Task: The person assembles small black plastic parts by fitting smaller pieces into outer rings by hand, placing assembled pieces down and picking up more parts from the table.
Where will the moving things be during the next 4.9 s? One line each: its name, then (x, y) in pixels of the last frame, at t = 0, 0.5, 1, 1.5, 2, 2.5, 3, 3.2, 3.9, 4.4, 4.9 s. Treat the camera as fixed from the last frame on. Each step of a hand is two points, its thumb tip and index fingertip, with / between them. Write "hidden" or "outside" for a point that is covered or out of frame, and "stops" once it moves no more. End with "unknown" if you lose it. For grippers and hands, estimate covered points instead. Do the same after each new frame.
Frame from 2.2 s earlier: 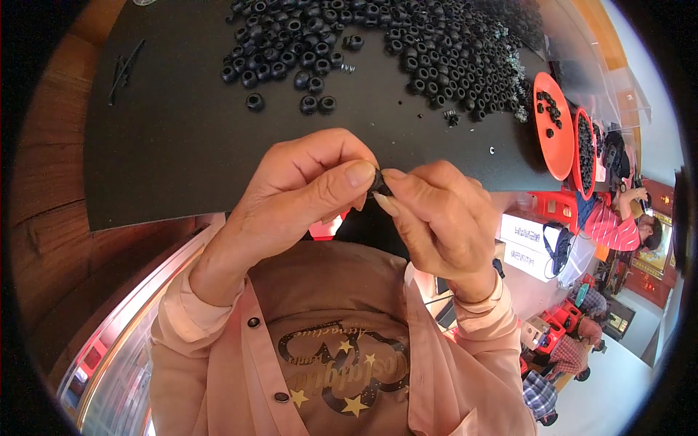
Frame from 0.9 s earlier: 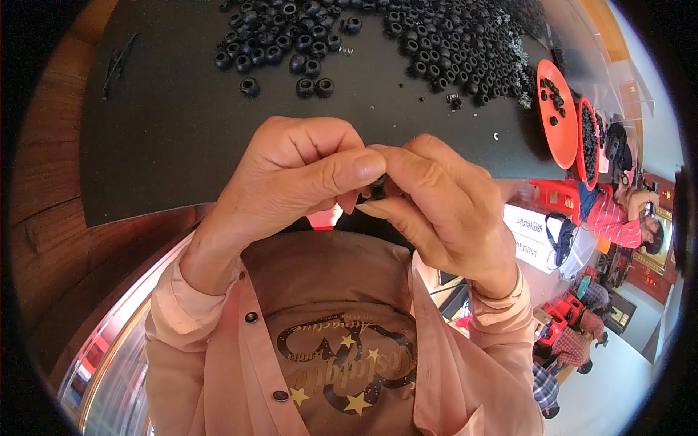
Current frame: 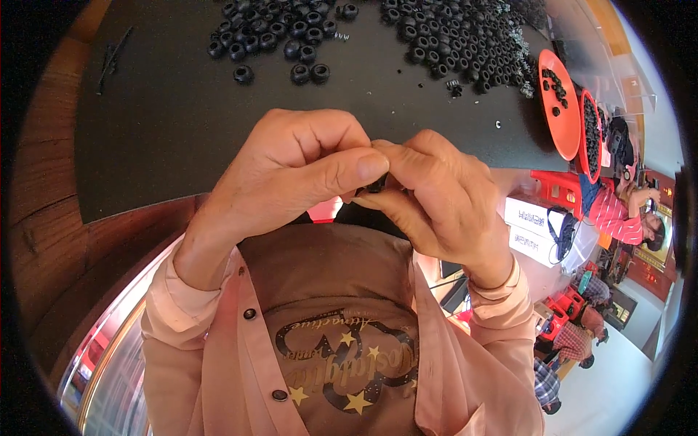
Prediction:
black plastic outer ring: (377, 181) (378, 167) (374, 143) (370, 137) (362, 140) (357, 127) (355, 134) (354, 138) (370, 149) (371, 156) (369, 157)
small black plastic insert: (374, 189) (376, 180) (374, 158) (372, 153) (381, 141) (426, 123) (388, 143) (388, 145) (382, 156) (381, 160) (380, 165)
left hand: (379, 158)/(363, 179) (382, 143)/(366, 176) (366, 115)/(362, 159) (356, 112)/(354, 154) (351, 114)/(359, 151) (335, 108)/(359, 120) unknown
right hand: (369, 194)/(382, 153) (371, 194)/(384, 139) (362, 180)/(388, 148) (364, 167)/(387, 147) (380, 146)/(394, 131) (415, 132)/(435, 114) (392, 155)/(404, 136) (391, 161)/(399, 138) (391, 166)/(392, 145) (382, 172)/(388, 146) (374, 179)/(392, 154)

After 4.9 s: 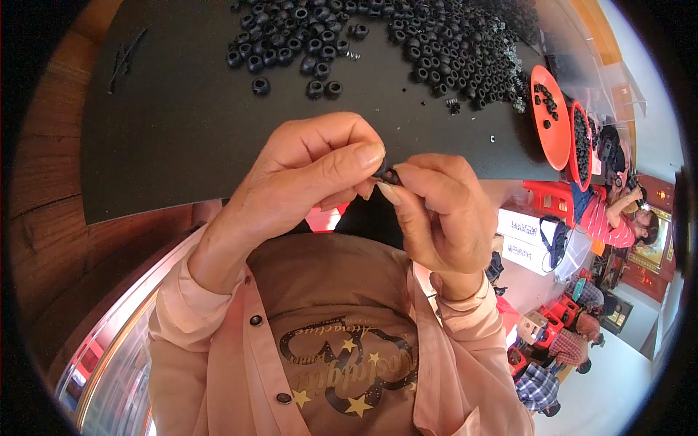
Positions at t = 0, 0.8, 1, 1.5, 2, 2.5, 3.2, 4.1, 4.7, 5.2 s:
black plastic outer ring: (381, 169) (383, 158) (383, 158) (380, 155) (380, 164) (379, 165) (383, 165) (384, 153) (387, 160) (385, 167)
left hand: (376, 145)/(376, 170) (378, 135)/(374, 168) (378, 138)/(377, 159) (377, 132)/(371, 164) (377, 141)/(372, 166) (378, 144)/(373, 172) (380, 143)/(375, 171) (382, 130)/(375, 162) (380, 133)/(380, 158) (381, 146)/(377, 168)
right hand: (382, 190)/(402, 167) (385, 183)/(398, 166) (390, 181)/(400, 169) (382, 187)/(392, 168) (375, 188)/(397, 170) (378, 189)/(397, 173) (376, 186)/(397, 168) (385, 185)/(395, 166) (383, 181)/(399, 130) (378, 192)/(384, 138)

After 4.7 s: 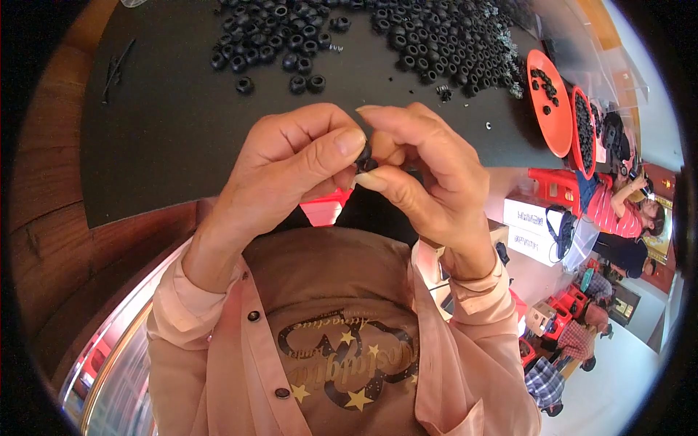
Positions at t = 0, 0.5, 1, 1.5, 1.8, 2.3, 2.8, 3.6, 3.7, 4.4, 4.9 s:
black plastic outer ring: (363, 153) (362, 160) (366, 170) (361, 175) (374, 163) (354, 139) (346, 122) (335, 111) (335, 111) (351, 118) (347, 120)
small black plastic insert: (369, 166) (361, 174) (363, 182) (356, 186) (370, 176) (365, 144) (360, 134) (363, 102) (359, 105) (368, 112) (370, 112)
left hand: (352, 125)/(357, 150) (353, 139)/(356, 161) (355, 147)/(349, 178) (355, 153)/(342, 185) (366, 145)/(360, 169) (341, 126)/(349, 151) (328, 113)/(344, 134) (312, 97)/(334, 123) (312, 97)/(334, 123) (335, 116)/(347, 135) (327, 113)/(342, 134)
right hand: (361, 173)/(373, 121) (357, 185)/(357, 130) (356, 193)/(352, 144) (345, 199)/(352, 156) (362, 189)/(366, 140) (370, 155)/(382, 139) (357, 140)/(364, 121) (368, 117)/(362, 99) (369, 115)/(362, 97) (368, 122)/(372, 96) (387, 103)/(366, 103)

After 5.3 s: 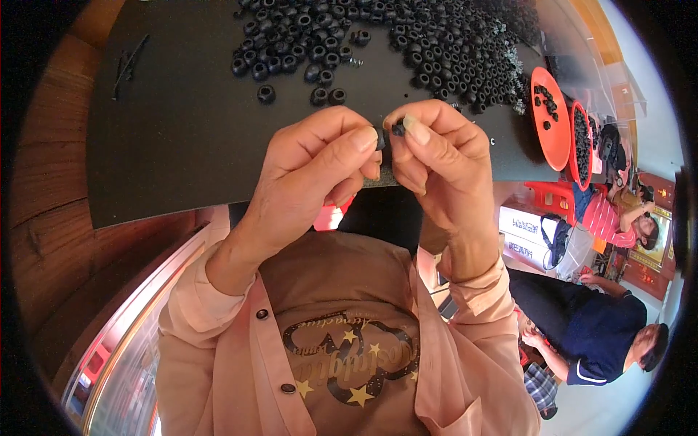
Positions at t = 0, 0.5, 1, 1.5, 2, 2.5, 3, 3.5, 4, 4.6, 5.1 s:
black plastic outer ring: (378, 138) (378, 140) (377, 150) (378, 157) (394, 155) (390, 158) (391, 160) (400, 152) (383, 167) (395, 149) (388, 161)
small black plastic insert: (399, 128) (392, 135) (388, 140) (391, 149) (404, 145) (399, 152) (398, 151) (405, 144) (387, 151) (400, 137) (384, 150)
left hand: (363, 131)/(371, 154) (362, 132)/(373, 155) (363, 143)/(370, 168) (364, 149)/(375, 171) (382, 149)/(381, 171) (378, 149)/(380, 175) (380, 153)/(377, 178) (390, 146)/(385, 169) (371, 159)/(367, 190) (382, 145)/(385, 168) (380, 160)/(385, 167)
right hand: (419, 121)/(394, 120) (395, 140)/(394, 131) (395, 147)/(394, 131) (397, 158)/(396, 134) (408, 153)/(401, 139) (405, 162)/(396, 143) (410, 152)/(397, 141) (411, 150)/(407, 139) (402, 155)/(393, 146) (387, 164)/(406, 128) (378, 163)/(388, 138)

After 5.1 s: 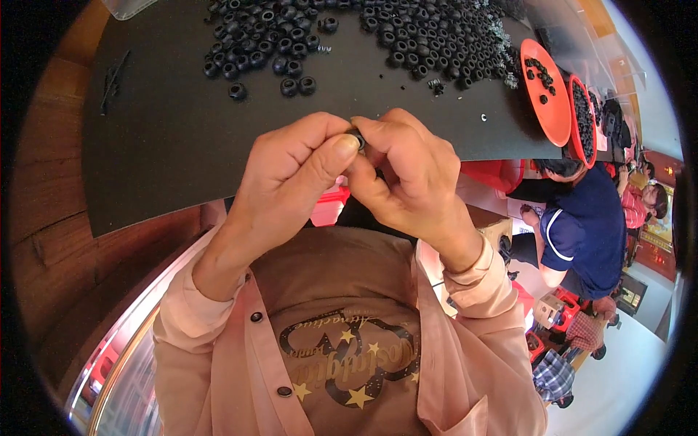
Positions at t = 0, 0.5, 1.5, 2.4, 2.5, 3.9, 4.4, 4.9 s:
black plastic outer ring: (357, 141) (364, 135) (555, 118) (553, 88) stops
black plastic outer ring: (306, 85) (306, 85) (306, 85) (306, 85) (306, 85) (306, 85) (306, 85) (370, 63)
small metal spring: (324, 49) (324, 49) (324, 49) (324, 49) (324, 49) (319, 50) (339, 54) (360, 58)
left hand: (350, 142)/(360, 149) (352, 133)/(363, 149) (356, 143)/(354, 162) (373, 163)/(360, 170) (373, 167)/(361, 174) outside outside outside/(319, 1)
right hand: (353, 147)/(355, 117) (363, 153)/(371, 125) (543, 115)/(557, 121) (462, 55)/(460, 50) (458, 60)/(455, 52) (345, 58)/(344, 45) (337, 93)/(339, 70) (372, 76)/(369, 56)

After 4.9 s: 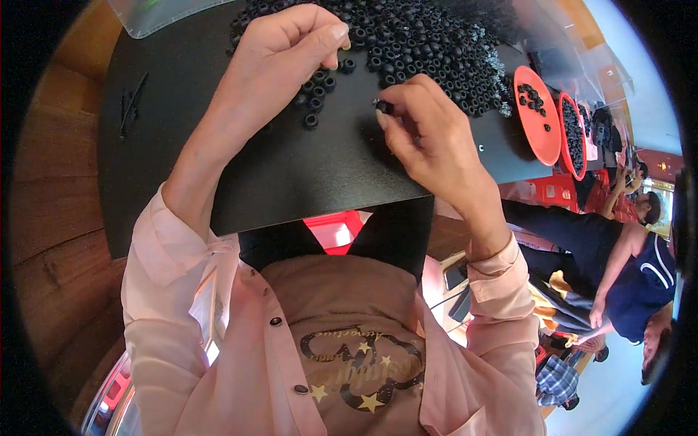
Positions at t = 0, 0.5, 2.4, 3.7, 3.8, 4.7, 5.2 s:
black plastic outer ring: (386, 108) (387, 73) hidden (344, 30) (338, 27) (320, 17) (329, 27)
small metal spring: (376, 101) hidden (391, 28) (414, 22) (415, 22) hidden hidden
left hand: (340, 28)/(342, 45) (375, 57)/(385, 101) unknown
right hand: (387, 118)/(385, 100) (394, 93)/(398, 68) (397, 40)/(394, 31) (396, 73)/(397, 40) (420, 52)/(420, 31) (413, 61)/(403, 44) (386, 73)/(379, 58)

